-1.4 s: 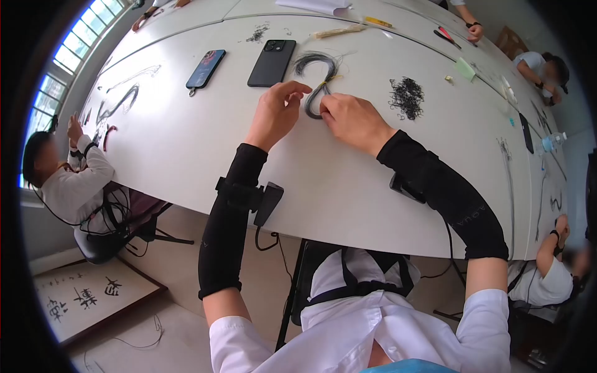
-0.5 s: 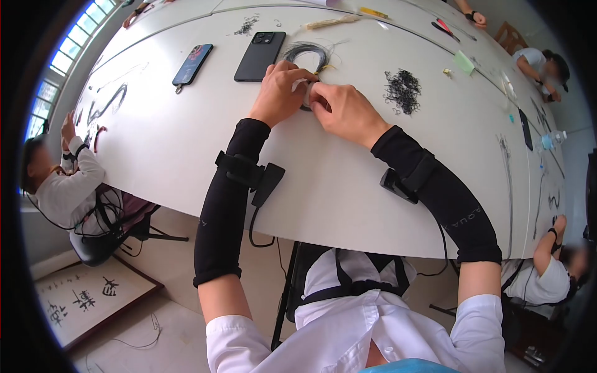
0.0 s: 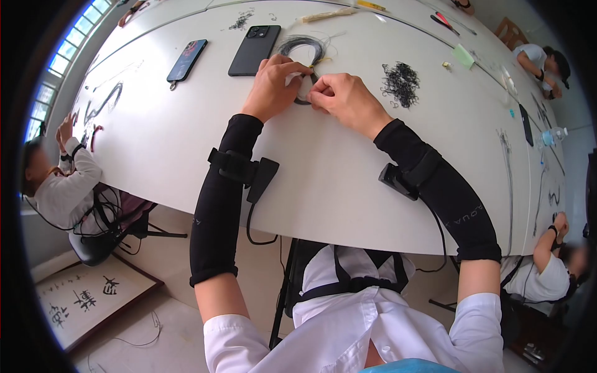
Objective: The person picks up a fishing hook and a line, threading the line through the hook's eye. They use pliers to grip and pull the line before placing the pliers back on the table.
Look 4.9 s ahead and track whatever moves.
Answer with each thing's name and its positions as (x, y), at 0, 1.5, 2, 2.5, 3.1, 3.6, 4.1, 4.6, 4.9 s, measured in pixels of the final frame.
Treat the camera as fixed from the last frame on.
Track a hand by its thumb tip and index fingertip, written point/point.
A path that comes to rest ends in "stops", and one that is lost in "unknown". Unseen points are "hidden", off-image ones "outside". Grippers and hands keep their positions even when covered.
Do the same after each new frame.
thin fishing line strand: hidden (315, 81) (349, 149) (493, 113) (501, 120) (429, 122) (450, 181) (453, 181) (456, 180)
left hand: (295, 79)/(308, 70) (294, 81)/(308, 76) (291, 77)/(307, 74) (396, 161)/(410, 153) (474, 166)/(480, 148) (425, 95)/(425, 114) (434, 159)/(429, 166) (435, 158)/(428, 166) (441, 149)/(434, 147)
right hand: (313, 95)/(317, 99) (315, 83)/(318, 87) (368, 163)/(369, 161) (542, 82)/(540, 97) (524, 122)/(513, 121) (471, 159)/(474, 154) (443, 130)/(433, 135) (457, 126)/(445, 132) (462, 128)/(451, 126)

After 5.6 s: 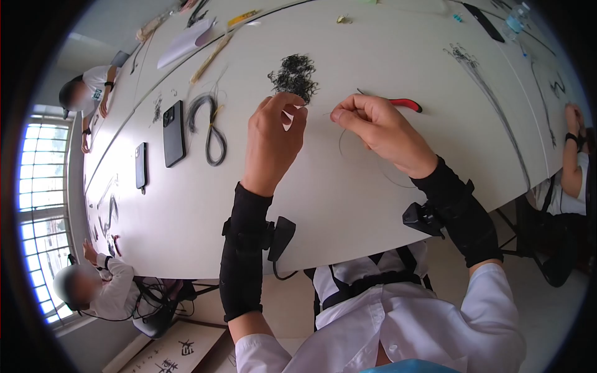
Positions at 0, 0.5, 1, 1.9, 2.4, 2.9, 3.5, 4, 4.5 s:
small black fishing hook: hidden hidden (285, 103) (322, 109) (326, 108) (329, 110) (324, 108) stops
left hand: (303, 111)/(299, 105) (286, 101)/(284, 98) (282, 101)/(280, 98) (311, 109)/(317, 105) (318, 111)/(325, 107) (325, 113)/(328, 112) (315, 108)/(323, 109) (314, 105)/(323, 106) (315, 106)/(323, 113)
right hand: (335, 116)/(338, 124) (336, 113)/(339, 122) (335, 113)/(336, 123) (332, 106)/(328, 112) (333, 108)/(334, 114) (335, 104)/(335, 110) (330, 113)/(328, 121) (330, 111)/(325, 121) (332, 110)/(329, 113)

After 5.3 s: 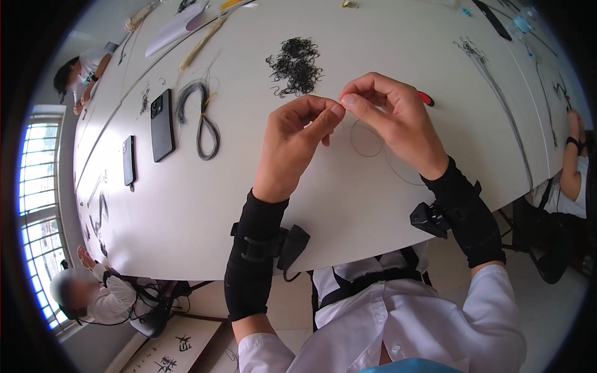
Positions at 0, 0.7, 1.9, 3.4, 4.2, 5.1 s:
thin fishing line strand: (368, 156) (388, 166) (363, 177) (389, 168) (382, 166) (382, 177)
small black fishing hook: (334, 100) (332, 101) (303, 153) (334, 139) stops
left hand: (340, 109)/(341, 113) (322, 99)/(326, 102) (296, 159)/(295, 159) (326, 145)/(323, 140) (322, 141)/(320, 135) (324, 140)/(325, 125)
right hand: (350, 100)/(345, 102) (334, 129)/(334, 123) (400, 93)/(389, 90) (341, 123)/(344, 125) (348, 132)/(351, 133) (338, 131)/(338, 136)

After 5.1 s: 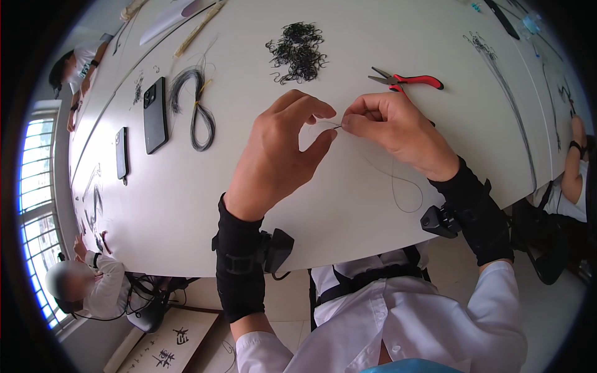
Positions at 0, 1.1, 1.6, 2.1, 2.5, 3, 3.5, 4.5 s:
thin fishing line strand: (390, 174) (389, 168) (391, 172) (392, 172) (393, 173) (392, 168) (391, 177) (390, 157)
small black fishing hook: (337, 127) (336, 125) (340, 123) (341, 123) (340, 122) (340, 117) (330, 107) (344, 120)
left hand: (329, 132)/(330, 116) (327, 127)/(324, 123) (334, 127)/(332, 117) (331, 130)/(332, 122) (332, 127)/(331, 120) (332, 123)/(332, 119) (325, 111)/(322, 108) (338, 125)/(334, 121)
right hand: (343, 122)/(343, 128) (346, 123)/(344, 126) (347, 124)/(343, 129) (348, 122)/(345, 126) (347, 121)/(344, 127) (352, 104)/(347, 115) (350, 121)/(357, 117) (355, 112)/(357, 111)

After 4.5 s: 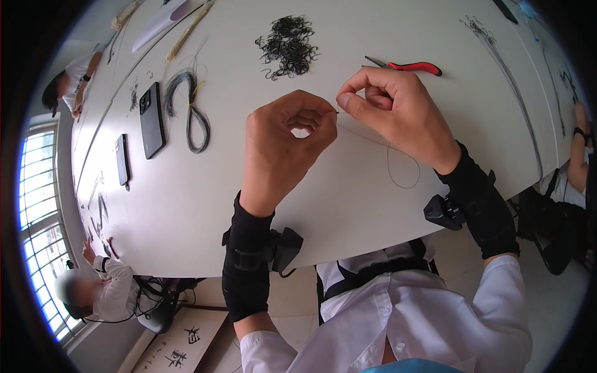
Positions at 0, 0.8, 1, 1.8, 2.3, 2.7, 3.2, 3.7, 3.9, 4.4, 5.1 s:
thin fishing line strand: (387, 149) (386, 155) (385, 152) (391, 148) (395, 145) (397, 154) (392, 162) (394, 145) (394, 146) (394, 160) (332, 107)
small black fishing hook: (337, 112) (333, 102) (332, 96) (330, 90) (348, 105) (345, 102) (328, 90) (331, 96) (331, 96) (328, 96) (330, 89)
left hand: (331, 118)/(327, 114) (326, 109)/(323, 103) (327, 104)/(322, 99) (321, 96)/(318, 92) (338, 110)/(336, 101) (336, 109)/(335, 104) (322, 97)/(320, 92) (327, 102)/(325, 97) (328, 103)/(323, 97) (324, 104)/(320, 96) (323, 97)/(319, 90)

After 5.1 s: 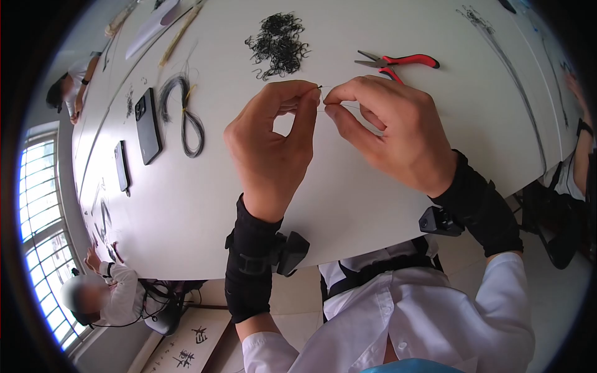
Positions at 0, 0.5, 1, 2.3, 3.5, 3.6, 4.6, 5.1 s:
thin fishing line strand: (322, 106) (399, 154) (398, 148) (403, 143) (402, 141) (338, 118) (337, 102) (336, 115)
small black fishing hook: (320, 87) (334, 95) (330, 98) (348, 105) (337, 98) (326, 90) (335, 98) (331, 95)
left hand: (313, 95)/(308, 89) (325, 104)/(323, 98) (324, 107)/(321, 103) (336, 114)/(334, 108) (327, 106)/(322, 103) (316, 100)/(310, 97) (325, 108)/(324, 104) (323, 107)/(314, 101)
right hand: (339, 109)/(335, 101) (349, 95)/(351, 95) (356, 101)/(362, 106) (346, 89)/(344, 88) (343, 100)/(344, 98) (341, 112)/(343, 103) (347, 101)/(348, 94) (341, 113)/(345, 115)

